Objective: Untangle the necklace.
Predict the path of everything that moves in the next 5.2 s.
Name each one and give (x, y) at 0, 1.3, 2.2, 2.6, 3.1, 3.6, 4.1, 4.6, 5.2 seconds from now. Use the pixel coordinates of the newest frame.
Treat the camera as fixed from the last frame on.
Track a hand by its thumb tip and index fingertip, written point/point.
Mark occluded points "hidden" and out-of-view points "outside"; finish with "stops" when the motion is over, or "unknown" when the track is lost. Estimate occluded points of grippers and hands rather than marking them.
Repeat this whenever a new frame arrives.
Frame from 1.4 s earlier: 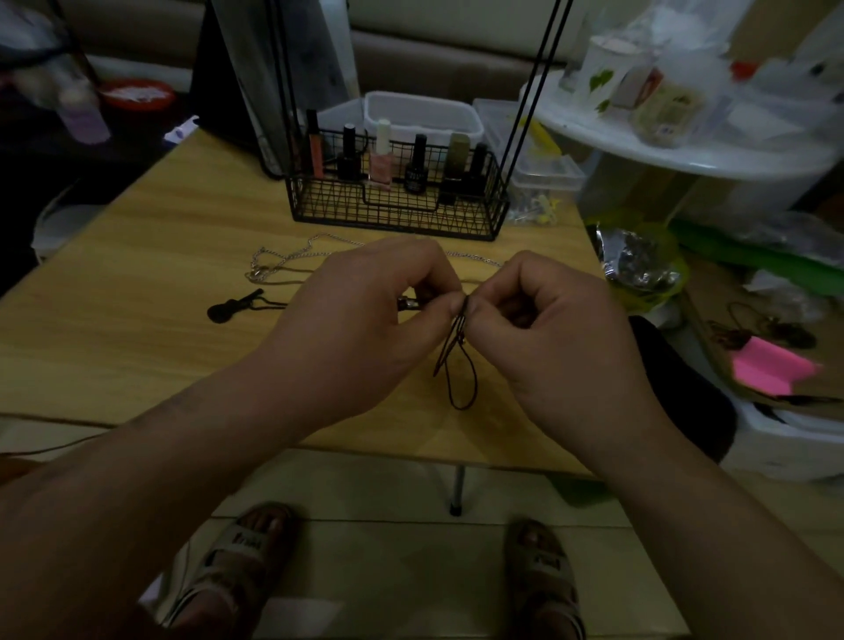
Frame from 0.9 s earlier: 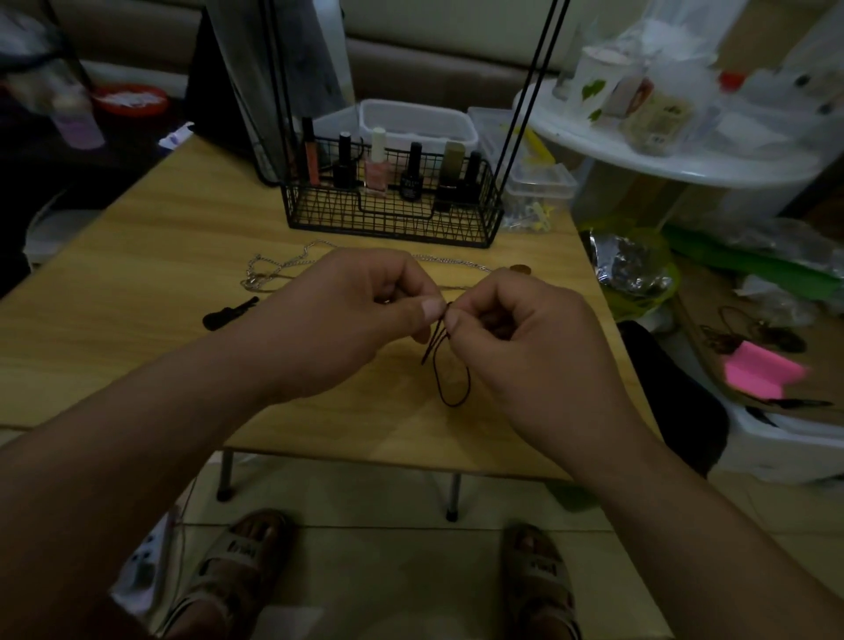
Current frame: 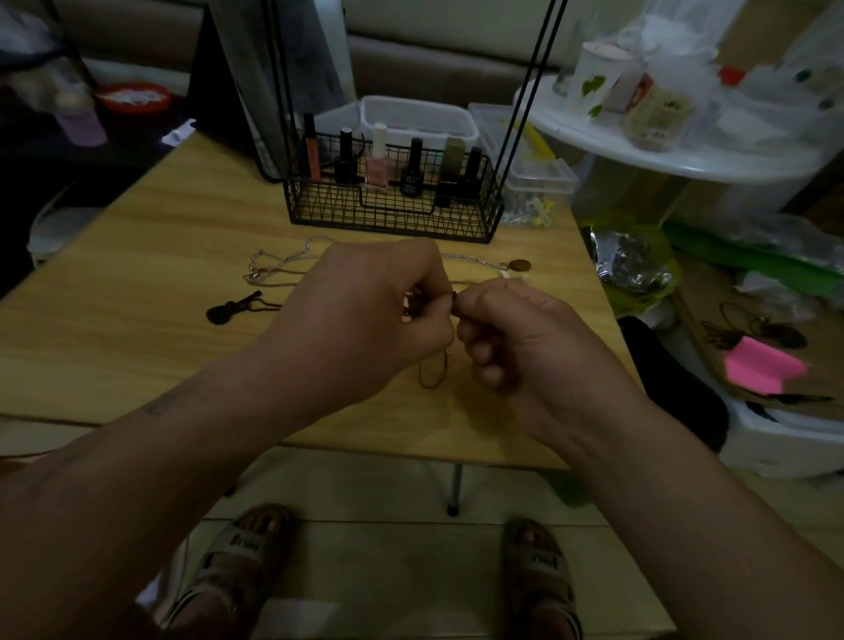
brown cord necklace with beads and silver charm: (442, 330) (448, 341) (425, 304) (423, 304) (418, 314) (438, 343) (366, 326) (471, 262) (498, 299)
left hand: (447, 304)/(440, 305) (438, 314)/(429, 315) (394, 232)/(402, 260) (368, 224)/(358, 246) (347, 235)/(364, 267) (333, 236)/(344, 243) (283, 100)/(292, 129) (438, 303)/(426, 314) (475, 342)/(477, 346)
right hand: (458, 305)/(459, 311) (452, 314)/(457, 326) (462, 314)/(459, 316) (486, 315)/(483, 328) (494, 335)/(491, 347) (513, 354)/(519, 369) (398, 376)/(395, 350) (499, 250)/(475, 273) (550, 202)/(530, 224)

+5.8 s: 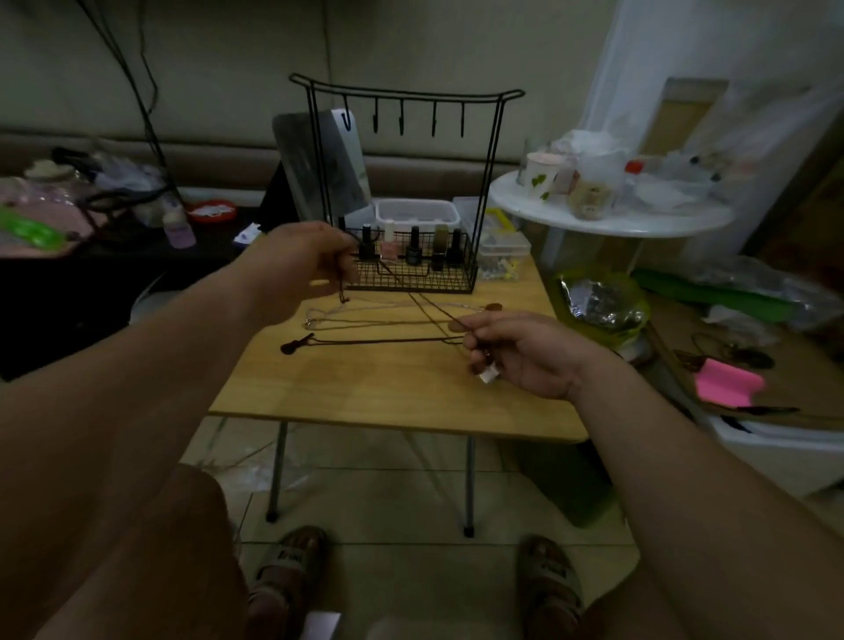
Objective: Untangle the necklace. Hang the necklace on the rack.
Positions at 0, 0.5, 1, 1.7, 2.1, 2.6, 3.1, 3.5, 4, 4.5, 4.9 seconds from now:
brown cord necklace with beads and silver charm: (429, 310) (457, 328) (406, 300) (422, 258) (417, 250) (397, 252) (419, 158) (439, 184) (418, 144) (417, 165) (411, 160)
left hand: (348, 239)/(354, 248) (409, 209)/(408, 222) (425, 195)/(428, 205) (372, 123)/(379, 143) (362, 113)/(363, 129) (424, 54)/(446, 66) (417, 64)/(432, 3) (410, 65)/(419, 59) (387, 64)/(398, 85) (359, 68)/(364, 82) (350, 83)/(347, 96)
right hand: (476, 338)/(452, 331) (420, 283)/(416, 284) (459, 153)/(454, 158) (497, 137)/(503, 138) (488, 148)/(486, 153) (466, 108)/(438, 124) (417, 50)/(402, 70) (439, 5)/(430, 35) (474, 26)/(463, 54) (471, 82)/(466, 101) (484, 94)/(479, 108)

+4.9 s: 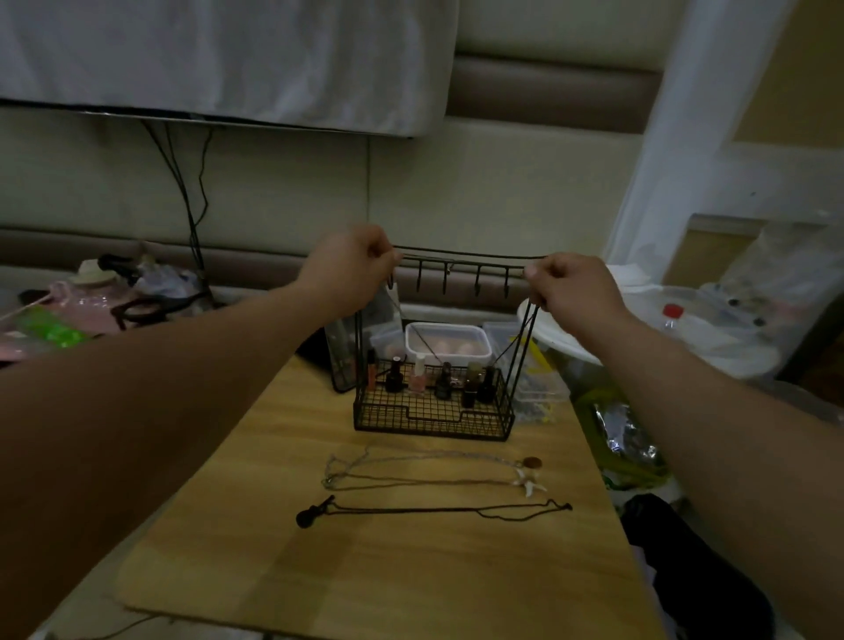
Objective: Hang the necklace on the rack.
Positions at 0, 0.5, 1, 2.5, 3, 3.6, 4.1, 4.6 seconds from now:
brown cord necklace with beads and silver charm: (455, 330) (442, 341) (441, 341) (444, 360) stops
black cord necklace with guitar pendant: (429, 509) (429, 509) (429, 509) (450, 512) (425, 519) (422, 474) (443, 488) (435, 476)
left hand: (397, 252)/(392, 261) (391, 257)/(391, 276) (378, 270)/(376, 284) (420, 503)/(418, 509) (412, 452)/(418, 457) (400, 444)/(413, 443) (441, 475)/(449, 459) (459, 408)/(461, 424)
right hand: (530, 265)/(524, 276) (521, 298)/(515, 309) (525, 280)/(518, 287) (479, 505)/(481, 511) (499, 484)/(482, 482) (437, 499)/(434, 507) (482, 449)/(479, 464) (477, 406)/(479, 410)

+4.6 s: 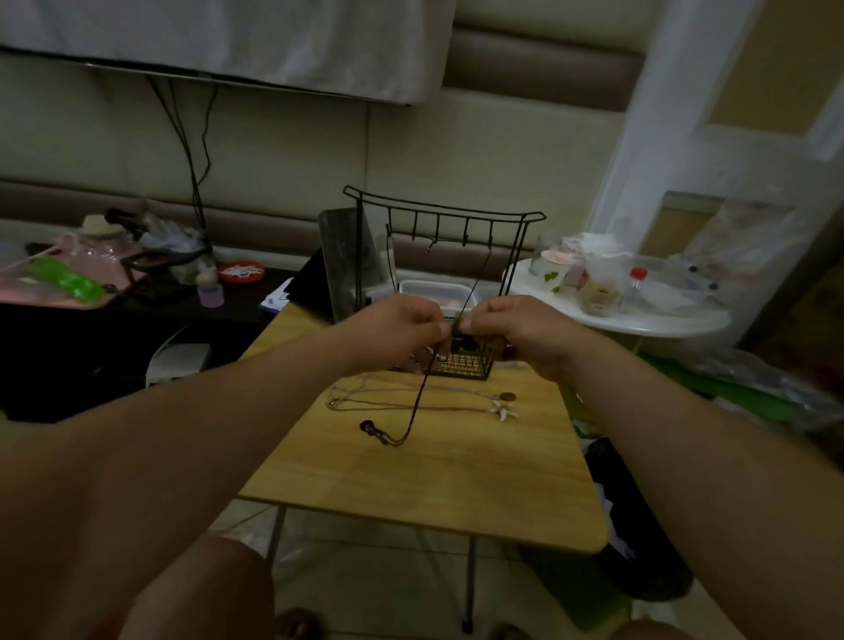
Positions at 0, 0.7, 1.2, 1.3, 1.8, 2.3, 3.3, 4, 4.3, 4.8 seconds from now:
black cord necklace with guitar pendant: (425, 383) (433, 339) (438, 279) (439, 278) (431, 297) stops
chain necklace with white starfish pendant: (429, 406) (429, 406) (429, 406) (429, 406) (429, 406) (429, 406) (429, 406) (420, 382) (449, 373) (452, 308)
left hand: (446, 327)/(448, 341) (407, 240)/(403, 256) (374, 212)/(372, 219) (371, 207)/(368, 214) (371, 243)/(364, 250) (380, 267)/(374, 274) (404, 399)/(407, 390) (402, 374)/(399, 379) (445, 323)/(444, 330) (406, 256)/(406, 272)
right hand: (461, 327)/(462, 330) (489, 254)/(487, 269) (523, 226)/(517, 236) (523, 226)/(518, 232) (504, 262)/(501, 270) (496, 279)/(493, 284) (452, 401)/(446, 387) (438, 380)/(435, 388) (430, 341)/(423, 337) (505, 263)/(494, 279)

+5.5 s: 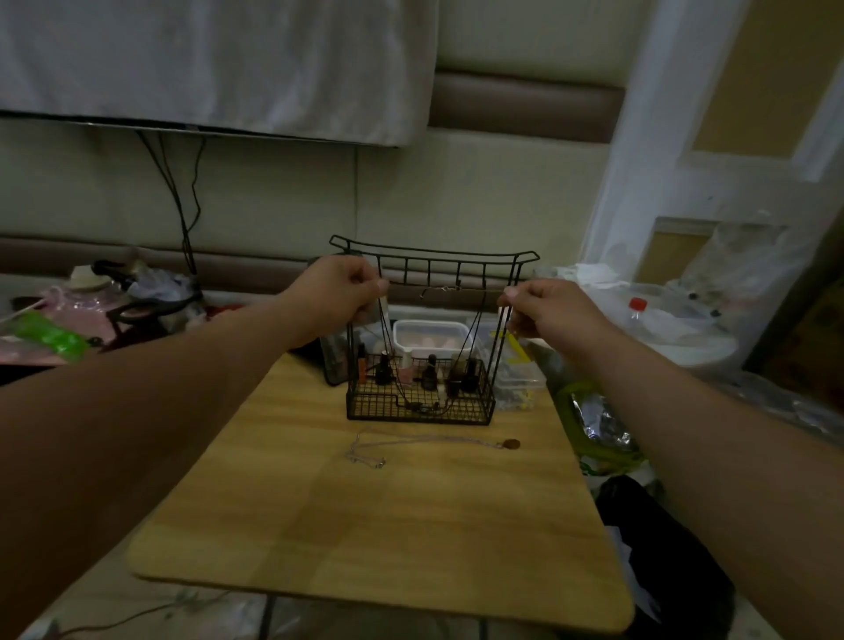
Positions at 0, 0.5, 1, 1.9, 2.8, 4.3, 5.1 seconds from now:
silver chain necklace with round copper pendant: (425, 441) (425, 441) (425, 441) (479, 441) (423, 444) (432, 371) (427, 358)
left hand: (383, 282)/(383, 291) (370, 265)/(366, 273) (375, 303)/(373, 311) (384, 440)/(381, 438) (414, 399)/(410, 414) (381, 268)/(379, 285) (362, 291)/(361, 298)
right hand: (509, 289)/(498, 305) (496, 271)/(494, 287) (490, 304)/(485, 318) (400, 443)/(396, 439) (448, 382)/(447, 395) (511, 278)/(502, 294) (490, 304)/(488, 320)

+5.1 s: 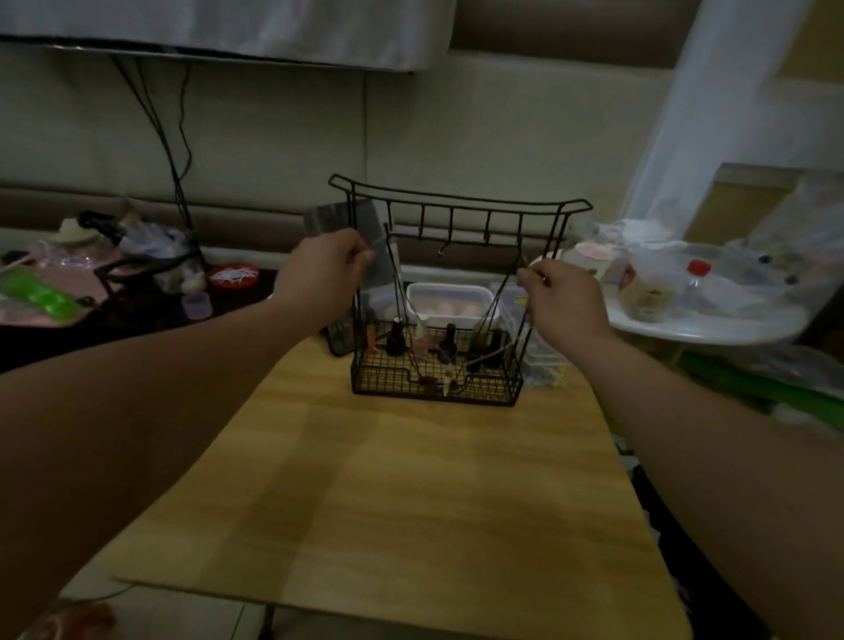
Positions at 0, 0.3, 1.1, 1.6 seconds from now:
left hand: (368, 249)/(367, 257) (373, 273)/(370, 281) (391, 278)/(400, 287) (393, 337)/(395, 346)
right hand: (524, 267)/(521, 286) (521, 278)/(519, 297) (516, 286)/(502, 285) (501, 342)/(491, 345)

